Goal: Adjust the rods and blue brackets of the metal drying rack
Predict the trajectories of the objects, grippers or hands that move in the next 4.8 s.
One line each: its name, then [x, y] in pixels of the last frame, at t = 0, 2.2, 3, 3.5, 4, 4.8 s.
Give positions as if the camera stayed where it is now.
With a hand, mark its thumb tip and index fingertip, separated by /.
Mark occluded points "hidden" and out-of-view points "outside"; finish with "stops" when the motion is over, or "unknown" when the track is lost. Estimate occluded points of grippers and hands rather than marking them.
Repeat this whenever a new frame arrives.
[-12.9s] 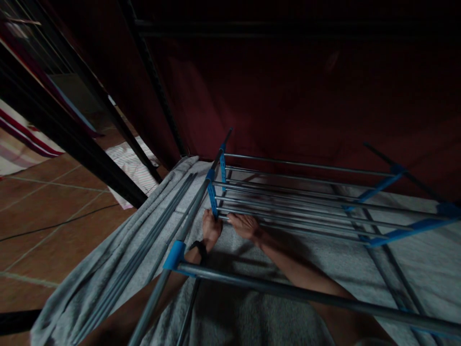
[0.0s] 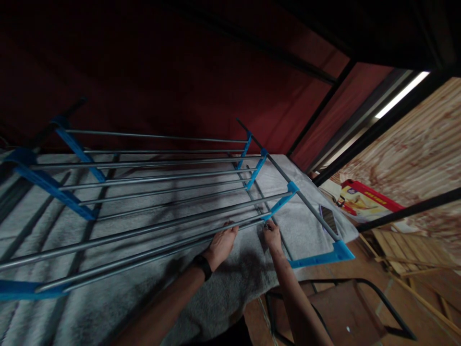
metal drying rack with blue brackets: [200, 199] [205, 205] [199, 207] [188, 209] [197, 205] [197, 204]
right hand: [264, 228]/[263, 221] [264, 230]/[264, 225] [265, 230]/[266, 223] [167, 218]/[153, 216] [137, 215]/[134, 218] [134, 215]/[132, 216]

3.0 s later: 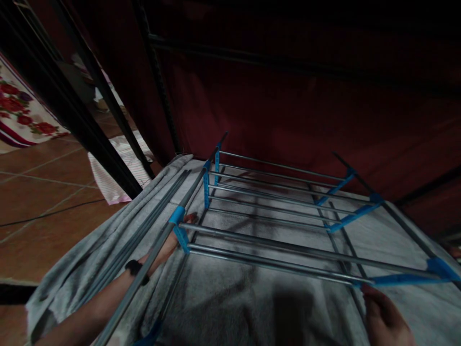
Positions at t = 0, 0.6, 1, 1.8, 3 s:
right hand: [362, 297]/[361, 287] [253, 226]/[243, 219] [230, 214]/[227, 215] [229, 212]/[226, 213] [228, 211]/[224, 209]

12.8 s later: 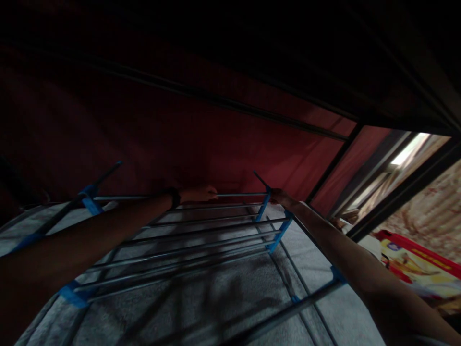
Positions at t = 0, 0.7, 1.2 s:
metal drying rack with blue brackets: [214, 267] [203, 267] [203, 272]
right hand: [265, 195]/[266, 195] [214, 201]/[210, 200] [213, 201]/[208, 201]

